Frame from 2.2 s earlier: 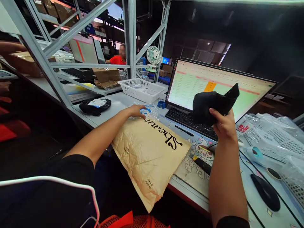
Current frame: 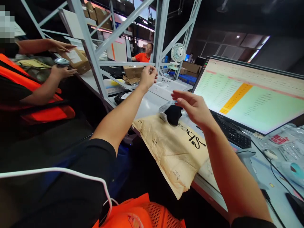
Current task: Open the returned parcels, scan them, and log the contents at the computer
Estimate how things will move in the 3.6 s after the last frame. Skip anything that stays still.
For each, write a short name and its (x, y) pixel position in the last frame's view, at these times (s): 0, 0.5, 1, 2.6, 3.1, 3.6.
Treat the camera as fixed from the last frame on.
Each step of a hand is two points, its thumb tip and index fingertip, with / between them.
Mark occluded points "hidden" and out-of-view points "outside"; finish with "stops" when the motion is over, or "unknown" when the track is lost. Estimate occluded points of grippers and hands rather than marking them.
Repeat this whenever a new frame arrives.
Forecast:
black fabric garment: (173, 114) (176, 117) (153, 87) (145, 100) stops
clear plastic bag: (166, 101) (180, 121) (157, 86) (146, 101) stops
large yellow padded mailer: (172, 149) (172, 149) (172, 149) hidden hidden (170, 139)
black computer mouse: (296, 206) (296, 206) (296, 206) (297, 197) (294, 202) (291, 201)
left hand: (158, 70)/(158, 71) (171, 122)/(168, 121) (158, 80)/(151, 78) unknown
right hand: (174, 100)/(170, 94) (235, 148)/(235, 143) (217, 173)/(213, 170) (287, 188)/(292, 183) (290, 201)/(294, 193) (289, 200)/(292, 192)

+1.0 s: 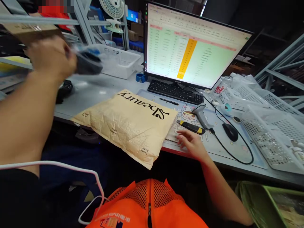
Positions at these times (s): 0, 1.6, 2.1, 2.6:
black fabric garment: (88, 63) (84, 85) stops
clear plastic bag: (93, 60) (85, 87) stops
black computer mouse: (230, 132) (228, 126) (226, 129) (225, 129)
right hand: (179, 135)/(176, 133) (222, 123)/(224, 119) (224, 129)/(226, 123) (223, 129)/(225, 124)

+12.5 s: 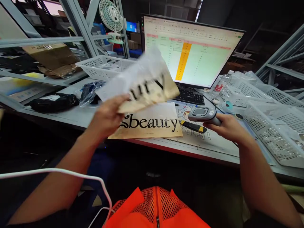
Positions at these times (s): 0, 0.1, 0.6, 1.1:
white and yellow Sbeauty pouch: (140, 84) (145, 113) (153, 100) (137, 83)
white and yellow Sbeauty pouch: (147, 123) (147, 123) (158, 108) hidden
gray barcode scanner: (205, 115) (203, 117) (214, 116) (208, 133)
left hand: (133, 116)/(135, 104) (145, 133)/(147, 118) (141, 112)/(138, 115) (127, 99)/(125, 105)
right hand: (204, 125)/(205, 124) (203, 124)/(203, 125) (212, 125)/(211, 125) (209, 149)/(211, 146)

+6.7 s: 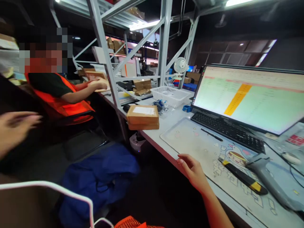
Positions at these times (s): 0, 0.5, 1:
brown cardboard box with white labels: (143, 117) (146, 116) (151, 129)
right hand: (179, 159)/(176, 157) (181, 155)/(178, 153) (185, 152)/(196, 137)

